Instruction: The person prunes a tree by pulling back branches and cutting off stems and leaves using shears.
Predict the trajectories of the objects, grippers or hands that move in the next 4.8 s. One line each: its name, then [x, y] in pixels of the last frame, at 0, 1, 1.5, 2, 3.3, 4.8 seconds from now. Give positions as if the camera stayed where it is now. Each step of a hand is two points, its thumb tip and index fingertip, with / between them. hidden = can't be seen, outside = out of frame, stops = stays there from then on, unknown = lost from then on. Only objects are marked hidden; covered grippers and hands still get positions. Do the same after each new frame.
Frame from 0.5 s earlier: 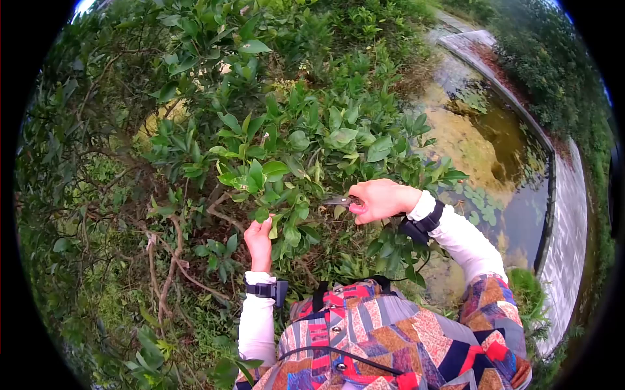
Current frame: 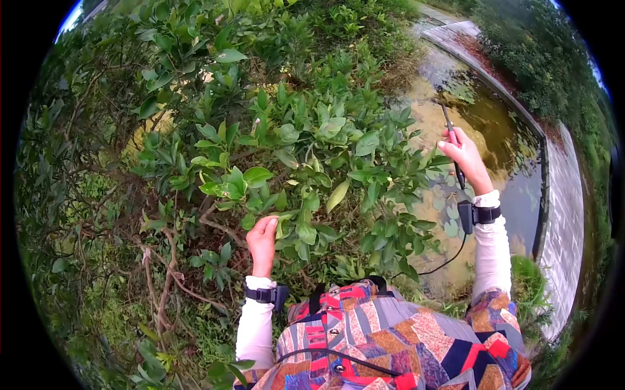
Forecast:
pruning shears: [451, 135] [393, 189] [376, 211] [361, 216] [375, 197] [372, 191]
left hand: [272, 217]/[277, 214] [383, 229]/[384, 191] [369, 228]/[369, 200] [366, 228]/[367, 206] [339, 226]/[349, 219] [342, 232]/[353, 222]
right hand: [440, 139]/[443, 132] [395, 201]/[384, 196] [373, 233]/[369, 210] [367, 239]/[363, 212] [384, 210]/[388, 195] [372, 201]/[382, 192]

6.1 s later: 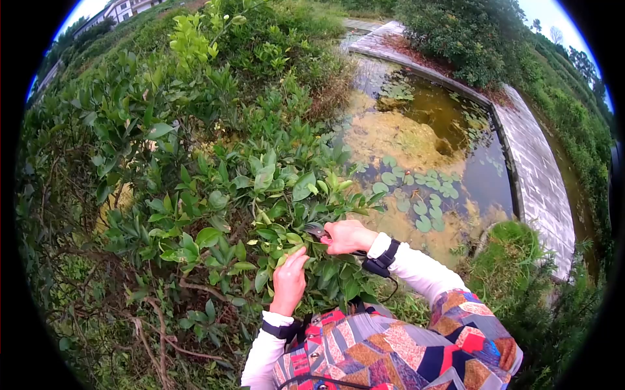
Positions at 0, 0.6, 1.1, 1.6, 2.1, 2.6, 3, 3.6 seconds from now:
pruning shears: [319, 232] [332, 224] [331, 226] [319, 232] [317, 231] [293, 286] [274, 330] [266, 369]
left hand: [300, 264]/[306, 254] [296, 264]/[302, 253] [287, 282]/[284, 274] [273, 335]/[274, 333] [282, 380]/[283, 378] outside outside outside
right hand: [327, 241]/[335, 233] [327, 229]/[337, 226] [330, 238]/[338, 228] [329, 243]/[327, 234] [324, 241]/[323, 234] [324, 237]/[319, 226] [287, 332]/[284, 328] [272, 373]/[267, 367]

